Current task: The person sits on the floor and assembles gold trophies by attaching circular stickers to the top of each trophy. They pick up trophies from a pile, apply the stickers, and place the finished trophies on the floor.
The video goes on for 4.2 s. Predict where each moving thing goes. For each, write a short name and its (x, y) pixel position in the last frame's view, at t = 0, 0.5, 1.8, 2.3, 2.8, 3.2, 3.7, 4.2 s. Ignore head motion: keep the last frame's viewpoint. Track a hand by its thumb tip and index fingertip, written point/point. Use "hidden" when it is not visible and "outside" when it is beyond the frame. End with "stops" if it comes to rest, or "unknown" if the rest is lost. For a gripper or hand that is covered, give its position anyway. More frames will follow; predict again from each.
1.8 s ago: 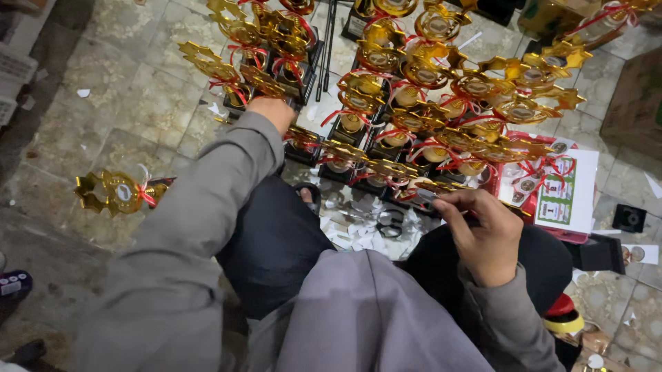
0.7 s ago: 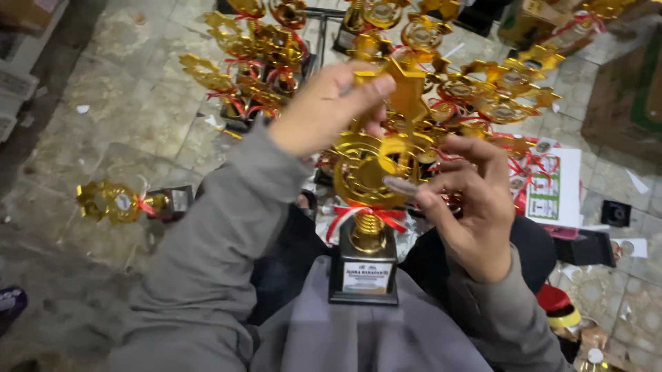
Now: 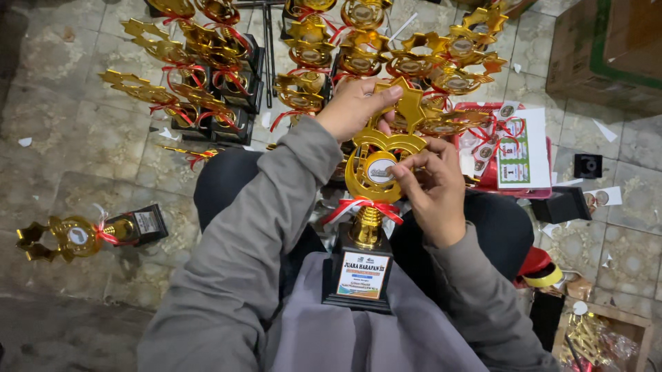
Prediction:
gold trophy with ribbon: (372, 198) (372, 198) (374, 196) (160, 227) (32, 219) (58, 180) (82, 196) (88, 193)
round logo sticker: (382, 172) (380, 169) (385, 169) (116, 232) (7, 218) (44, 177) (68, 195) (72, 193)
left hand: (402, 91)/(398, 101) (401, 88)/(398, 101) (405, 88)/(397, 111) outside outside outside (24, 194)/(10, 193) (266, 246)/(261, 181)
right hand: (396, 168)/(402, 167) (394, 166)/(405, 163) (376, 176)/(415, 160) (390, 177)/(395, 164) (355, 178)/(357, 172) (343, 180)/(345, 174) (335, 186)/(337, 178) (281, 253)/(289, 242)

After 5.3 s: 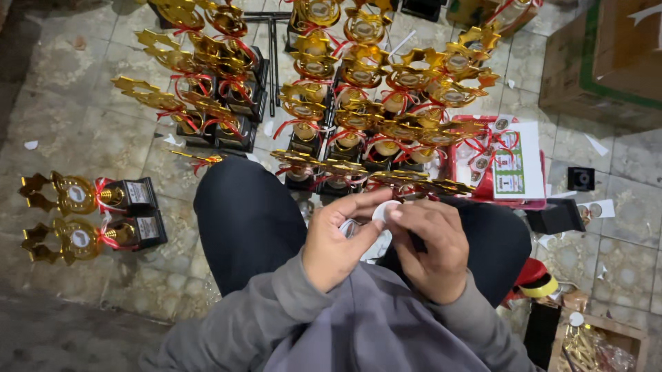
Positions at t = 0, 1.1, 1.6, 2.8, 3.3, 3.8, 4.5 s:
gold trophy with ribbon: (202, 160) (202, 160) (202, 160) (202, 160) (104, 155) (308, 145) (382, 203)
round logo sticker: (387, 213) hidden (385, 214) (358, 208) (377, 191) (409, 195) (396, 167)
left hand: (384, 221)/(387, 191) (368, 212)/(390, 167) (377, 205)/(375, 202) (170, 171)/(162, 137) (31, 164)/(24, 173) (220, 28)/(256, 16) (409, 86)/(409, 108)
right hand: (389, 222)/(394, 212) (378, 202)/(386, 203) (398, 205)/(400, 209) (359, 204)/(361, 201) (382, 190)/(387, 186) (425, 194)/(431, 195) (412, 164)/(421, 163)

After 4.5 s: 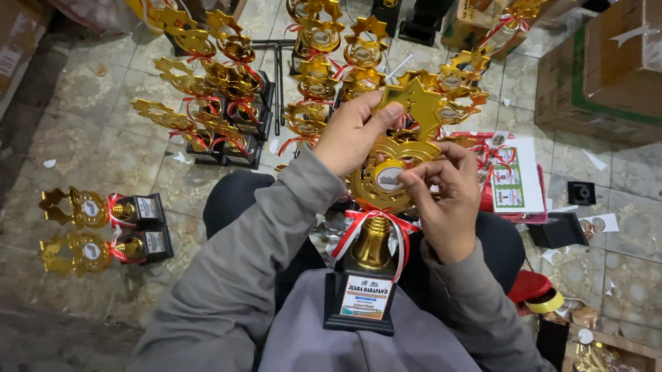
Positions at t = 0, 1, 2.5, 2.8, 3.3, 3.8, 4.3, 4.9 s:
gold trophy with ribbon: (379, 212) (372, 212) (39, 207) (114, 250) (110, 304) (111, 291) stops
round logo sticker: (391, 179) (382, 180) outside (98, 248) (95, 309) (99, 295) stops
left hand: (399, 104)/(400, 123) (389, 110)/(393, 118) outside (53, 246)/(44, 247) (70, 316)/(56, 326) (43, 279)/outside (338, 229)/(347, 180) (366, 203)/(362, 197)
right hand: (405, 174)/(413, 173) (388, 173)/(401, 173) (400, 183)/(407, 174) (387, 185)/(392, 177) (387, 184)/(392, 178) (386, 188)/(393, 172) (337, 239)/(344, 240) (391, 200)/(393, 190)

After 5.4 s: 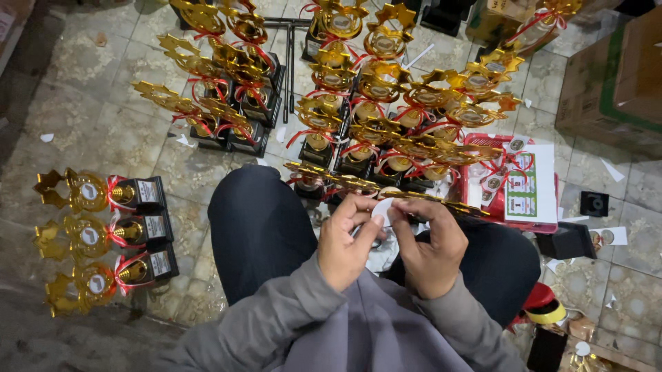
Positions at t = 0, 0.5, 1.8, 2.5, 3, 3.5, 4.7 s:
gold trophy with ribbon: (236, 123) (236, 123) (236, 123) (234, 130) (131, 56) (385, 218) (395, 237)
round logo sticker: (385, 212) (382, 214) hidden (385, 211) (415, 201) (414, 208) (406, 208)
left hand: (381, 218)/(386, 207) (385, 222)/(388, 212) (348, 201)/(368, 211) (207, 117)/(216, 107) outside (415, 106)/(418, 94) (447, 130)/(445, 137)
right hand: (393, 207)/(403, 205) (384, 214)/(399, 199) (368, 222)/(366, 213) (386, 213)/(392, 209) (420, 207)/(430, 208) (435, 221)/(438, 219) (422, 210)/(432, 209)

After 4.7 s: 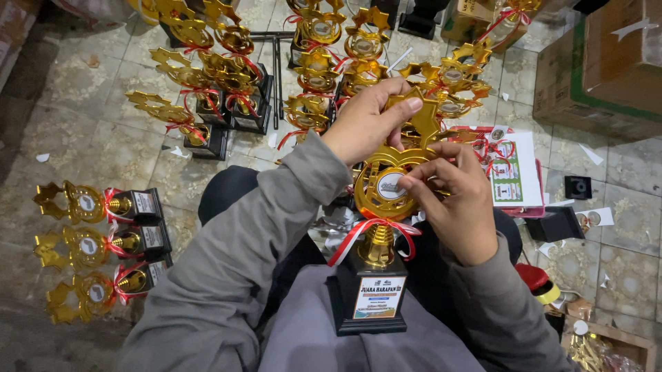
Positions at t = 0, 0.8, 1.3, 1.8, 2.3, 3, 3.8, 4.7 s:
gold trophy with ribbon: (385, 215) (385, 215) (363, 208) (203, 198) (133, 194) (143, 190) stops
round logo sticker: (392, 186) (394, 187) (368, 187) (200, 190) (122, 192) (131, 188) stops
left hand: (418, 101)/(418, 109) (421, 101)/(422, 107) (363, 90)/(366, 62) unknown
right hand: (404, 179)/(413, 178) (399, 184)/(431, 176) (405, 191)/(423, 164) (406, 175)/(411, 157) (396, 180)/(398, 165) (302, 233)/(308, 228) (397, 215)/(396, 213) (380, 212)/(379, 205)

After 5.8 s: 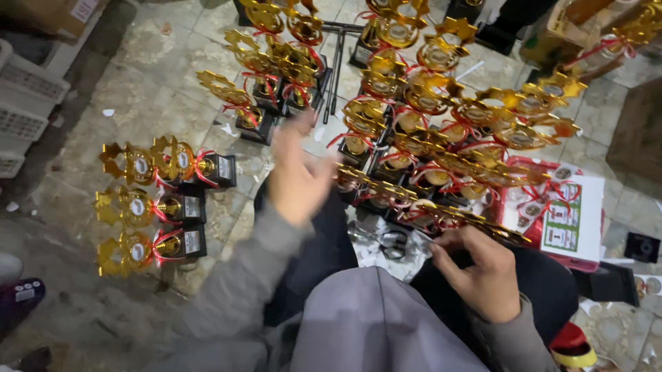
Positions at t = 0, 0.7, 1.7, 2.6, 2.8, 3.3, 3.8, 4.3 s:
gold trophy with ribbon: (299, 81) (297, 92) (436, 224) (440, 225) (440, 225) (445, 227) (450, 232) (207, 177)
round logo sticker: (428, 241) (428, 223) (473, 242) (476, 223) (475, 221) (476, 218) (478, 224) (131, 201)
left hand: (335, 154)/(316, 115) (271, 74)/(280, 67) (511, 133)/(507, 127) (533, 140)/(529, 137) (533, 138)/(529, 135) (539, 139)/(536, 142) (547, 149)/(538, 146) outside/(32, 146)
right hand: (434, 246)/(440, 247) (443, 234)/(446, 233) (491, 246)/(500, 245) (493, 218)/(504, 221) (492, 215)/(502, 217) (490, 210)/(507, 216) (475, 219)/(523, 214) (501, 230)/(520, 212)

